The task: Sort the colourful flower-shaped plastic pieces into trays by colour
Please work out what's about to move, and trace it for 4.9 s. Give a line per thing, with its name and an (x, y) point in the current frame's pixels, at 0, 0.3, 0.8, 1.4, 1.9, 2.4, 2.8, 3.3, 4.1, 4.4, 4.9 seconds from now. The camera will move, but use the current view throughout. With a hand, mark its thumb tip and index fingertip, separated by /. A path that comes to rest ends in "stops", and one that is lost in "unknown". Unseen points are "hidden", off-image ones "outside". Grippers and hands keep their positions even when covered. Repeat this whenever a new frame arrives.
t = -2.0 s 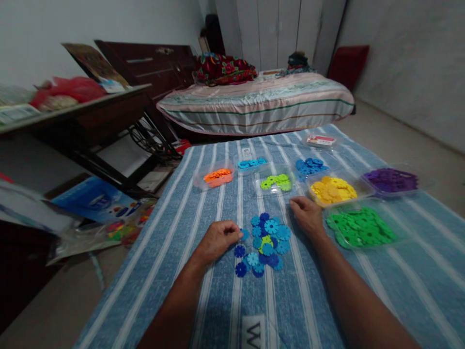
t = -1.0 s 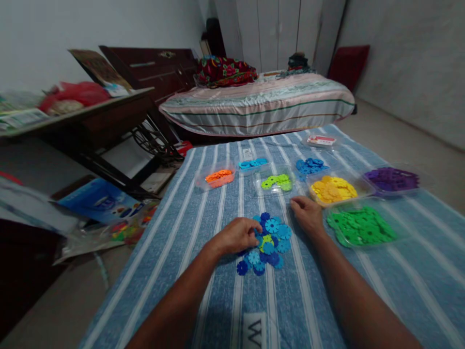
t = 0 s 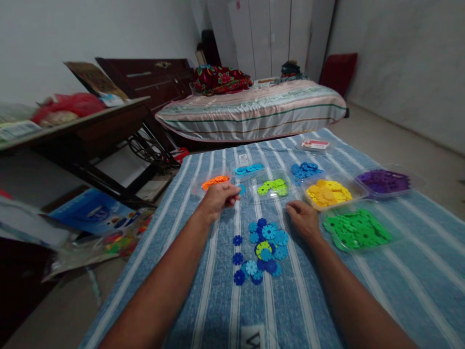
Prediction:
light blue flower piece: (254, 238) (254, 238) (256, 237) (254, 240) (248, 165) hidden hidden hidden hidden hidden hidden
light blue flower piece: (253, 227) (253, 227) (253, 227) (253, 227) (253, 227) (253, 227) (254, 225) (243, 230) hidden hidden hidden
left hand: (243, 189)/(237, 192) (249, 175)/(246, 177) (256, 240)/(250, 240) (257, 246)/(247, 246) (245, 170)/(242, 171) (248, 207)/(245, 211) (256, 231)/(256, 224) (246, 226)/(241, 229) (240, 199)/(236, 201) (245, 249)/(241, 252) (253, 279)/(251, 271)

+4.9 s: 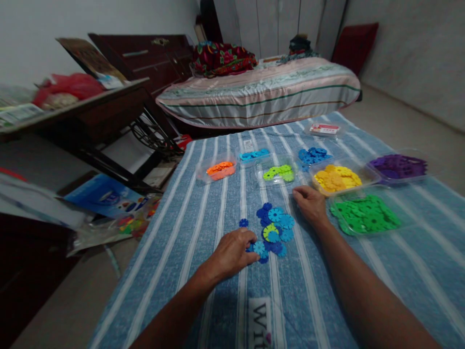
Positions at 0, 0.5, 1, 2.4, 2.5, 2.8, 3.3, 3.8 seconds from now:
left hand: (257, 258)/(255, 251) (253, 258)/(252, 254) (252, 253)/(247, 258) (254, 255)/(250, 254) (254, 255)/(250, 254) (255, 251)/(252, 253) (253, 245)/(254, 246) (250, 242)/(256, 244)

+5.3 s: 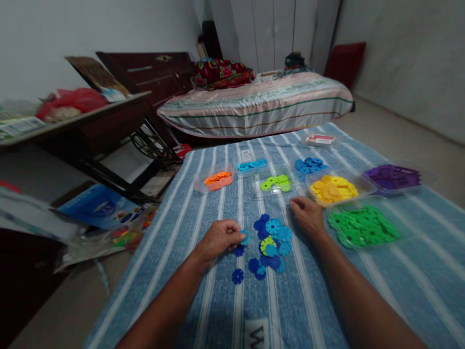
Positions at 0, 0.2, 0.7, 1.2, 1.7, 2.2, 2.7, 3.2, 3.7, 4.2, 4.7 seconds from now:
light blue flower piece: (245, 237) (243, 184) hidden hidden hidden hidden hidden hidden hidden hidden hidden
light blue flower piece: (261, 269) (261, 269) (261, 269) (261, 269) (262, 268) (263, 267) (258, 263) (259, 260) (252, 211) hidden hidden
left hand: (249, 236)/(240, 236) (248, 180)/(239, 183) (244, 181)/(242, 184) (252, 235)/(249, 238) (264, 272)/(262, 263) (262, 273)/(258, 267) (259, 269)/(258, 268) (257, 256)/(253, 263) (251, 205)/(247, 209) (247, 181)/(245, 184) (261, 240)/(259, 245)

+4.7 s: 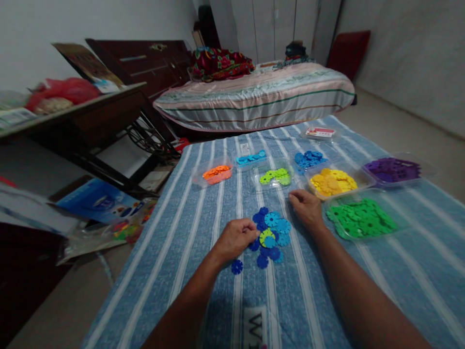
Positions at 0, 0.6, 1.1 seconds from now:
light blue flower piece: (270, 241) (266, 240) (256, 234)
left hand: (259, 233)/(257, 237) (266, 244)/(264, 241) (259, 238)/(260, 239)

